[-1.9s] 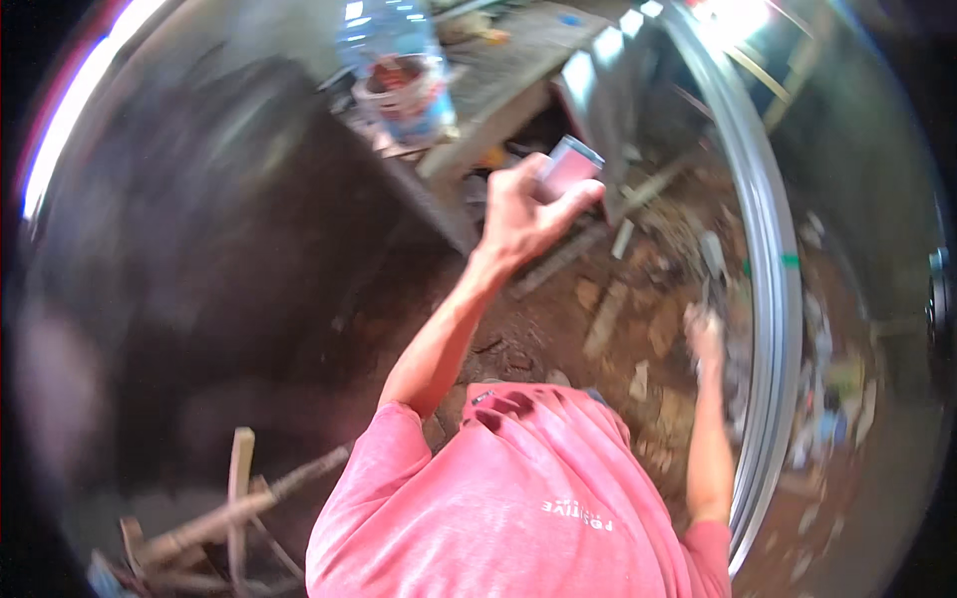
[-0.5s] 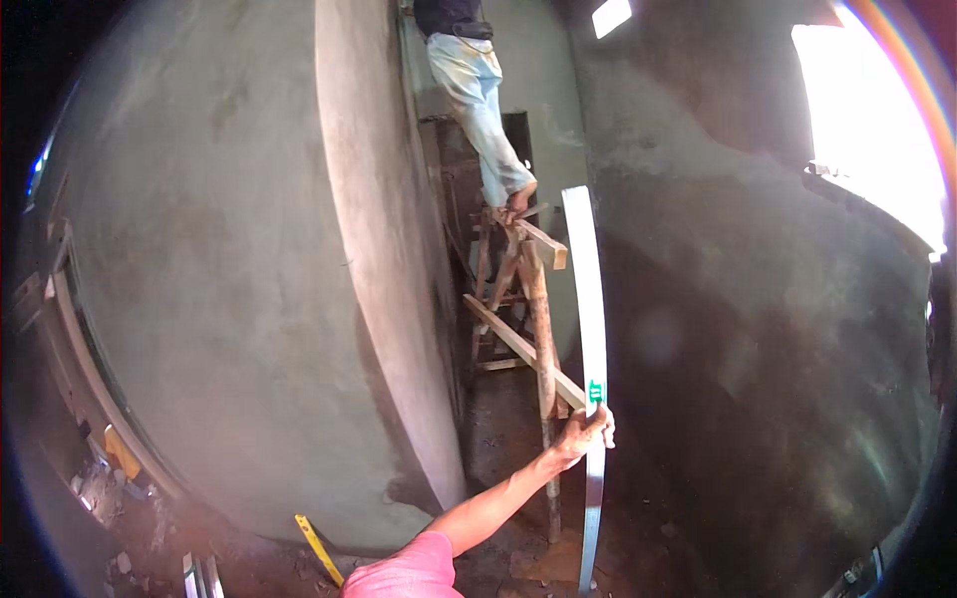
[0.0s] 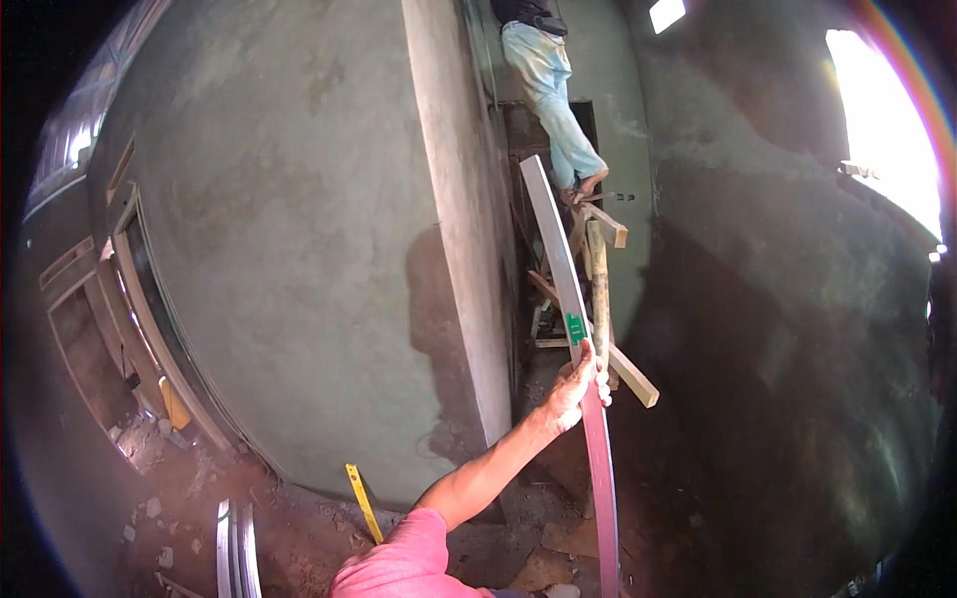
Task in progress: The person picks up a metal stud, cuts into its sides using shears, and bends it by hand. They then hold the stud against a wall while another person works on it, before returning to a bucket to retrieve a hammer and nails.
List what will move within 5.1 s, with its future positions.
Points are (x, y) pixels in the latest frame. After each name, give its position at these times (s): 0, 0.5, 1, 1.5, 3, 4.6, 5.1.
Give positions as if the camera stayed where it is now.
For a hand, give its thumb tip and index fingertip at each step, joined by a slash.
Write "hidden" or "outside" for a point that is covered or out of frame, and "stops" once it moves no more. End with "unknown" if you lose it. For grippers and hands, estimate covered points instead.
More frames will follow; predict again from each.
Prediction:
silver metal stud with green label: (585, 359) (558, 338) (364, 255) (327, 137) (385, 121) (440, 81) (453, 78)
left hand: (587, 345)/(601, 364) (542, 345)/(549, 337) (357, 240)/(363, 222) (307, 112)/(298, 94) (390, 112)/(373, 101) (449, 70)/(443, 66) (454, 66)/(456, 67)
right hand: (593, 584)/(622, 569) (574, 575)/(589, 570) (541, 522)/(562, 501) (581, 554)/(593, 548) (623, 565)/(634, 564) (625, 561)/(637, 561) (631, 558)/(643, 558)

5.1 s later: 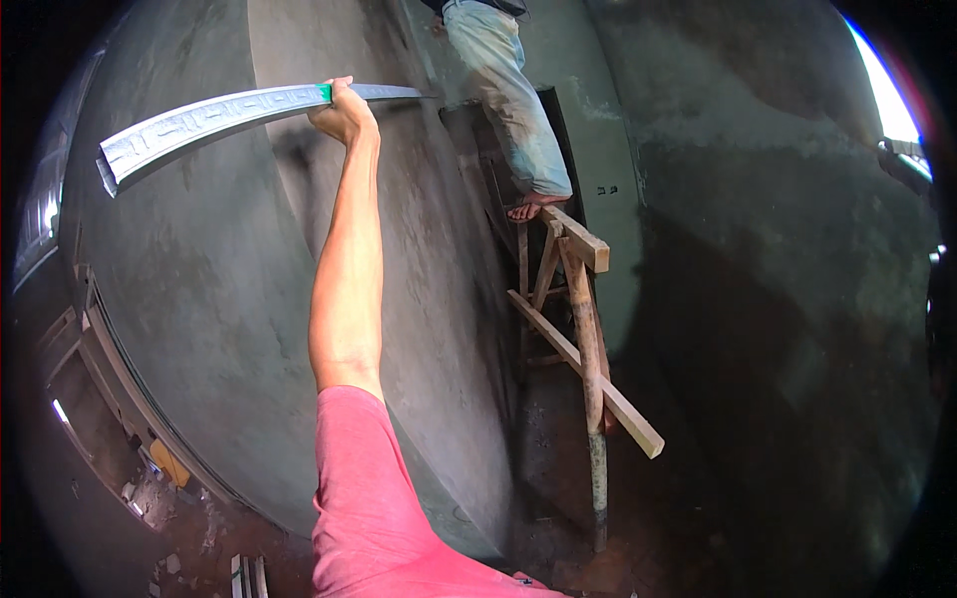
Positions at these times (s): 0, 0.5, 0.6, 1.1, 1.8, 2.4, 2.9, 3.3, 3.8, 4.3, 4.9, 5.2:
right hand: (644, 597)/(658, 594) (649, 584)/(661, 581) (649, 584)/(662, 580) (650, 580)/(663, 577) (654, 589)/(666, 586) (665, 593)/(674, 592) unknown

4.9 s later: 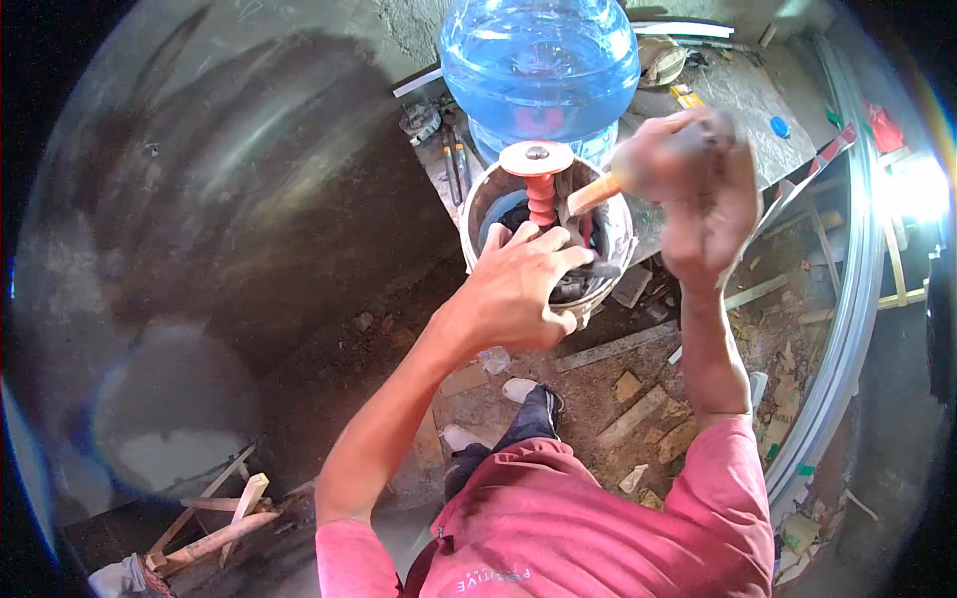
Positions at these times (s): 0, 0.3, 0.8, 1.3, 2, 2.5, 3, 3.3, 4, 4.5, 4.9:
claw hammer with orange and grey handle: (616, 182) (740, 196) (779, 327) (749, 328) (727, 357) (726, 339) (453, 360) (330, 330) (329, 368) (381, 404) (384, 408)
left hand: (570, 326)/(580, 249) (587, 255)/(572, 272) (541, 254)/(554, 234) (560, 251)/(563, 243) (569, 239)/(568, 237) (575, 309)/(592, 268) (482, 375)/(479, 379) (352, 334)/(370, 342) (343, 366)/(351, 377) (393, 398)/(406, 406) (393, 397)/(410, 406)
right hand: (652, 152)/(669, 119) (853, 199)/(849, 179) (851, 354)/(849, 342) (791, 340)/(777, 337) (766, 360)/(756, 361) (765, 347)/(765, 338) (555, 261)/(555, 226) (567, 260)/(554, 253) (576, 265)/(568, 253) (547, 290)/(541, 282) (556, 273)/(542, 266)

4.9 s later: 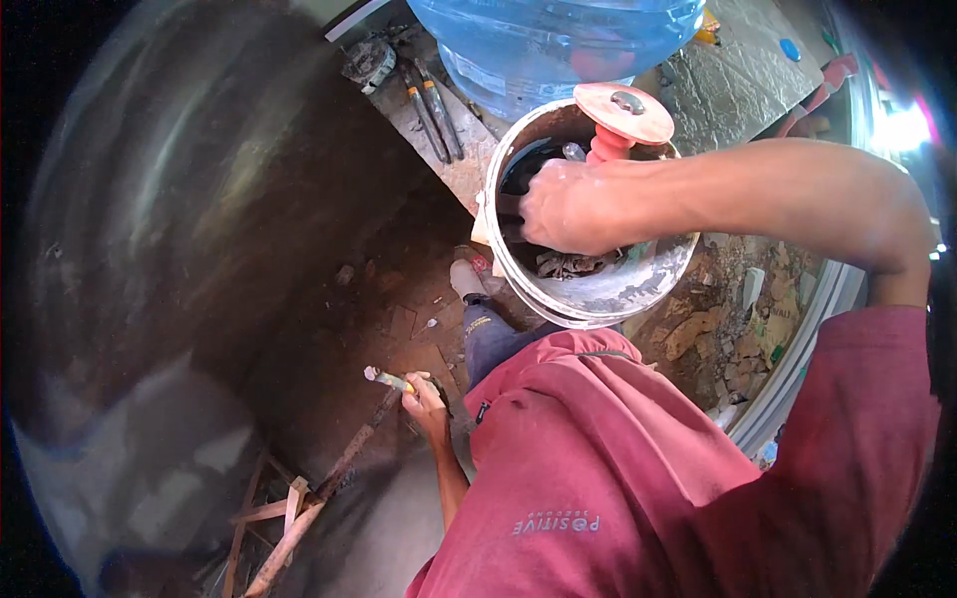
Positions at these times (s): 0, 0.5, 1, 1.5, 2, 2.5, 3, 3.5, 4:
claw hammer with orange and grey handle: (404, 386) (387, 390) (398, 390) (381, 375) (381, 424) (386, 385) (377, 378) (351, 367) (371, 382)
left hand: (409, 370)/(427, 372) (387, 372)/(408, 375) (399, 374)/(420, 377) (380, 360)/(403, 363) (375, 404)/(398, 408) (388, 369)/(407, 376) (371, 361)/(395, 366) (346, 346)/(370, 351) (364, 362)/(390, 365)
right hand: (586, 232)/(566, 222) (642, 251)/(648, 246) (571, 236)/(570, 226) (562, 221)/(573, 205) (578, 208)/(576, 204) (560, 224)/(569, 213) (562, 213)/(582, 186) (633, 186)/(624, 172) (672, 242)/(663, 220)

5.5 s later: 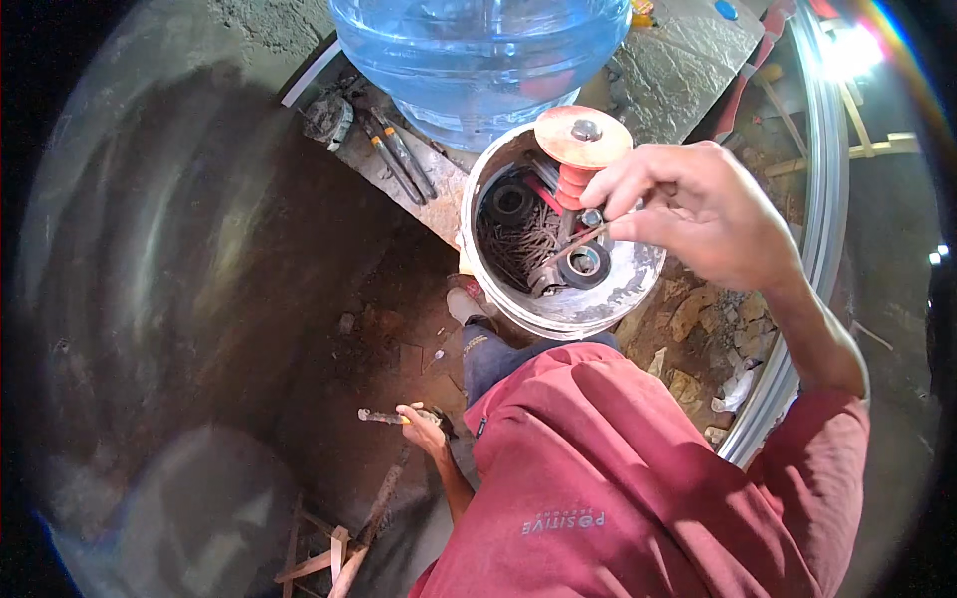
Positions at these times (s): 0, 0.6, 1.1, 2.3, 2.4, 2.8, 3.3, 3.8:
claw hammer with orange and grey handle: hidden (389, 413) (388, 408) (353, 367) (359, 381) (414, 444) (404, 484) (439, 487)
a few nails: (580, 242) (569, 257) hidden (574, 330) (548, 360) (475, 423) hidden hidden
right hand: (631, 219)/(625, 212) (594, 245)/(571, 240) (553, 267)/(548, 257) (562, 339)/(558, 338) (527, 368)/(524, 365) (496, 423)/(499, 408) (551, 223)/(553, 211) (582, 257)/(568, 244)

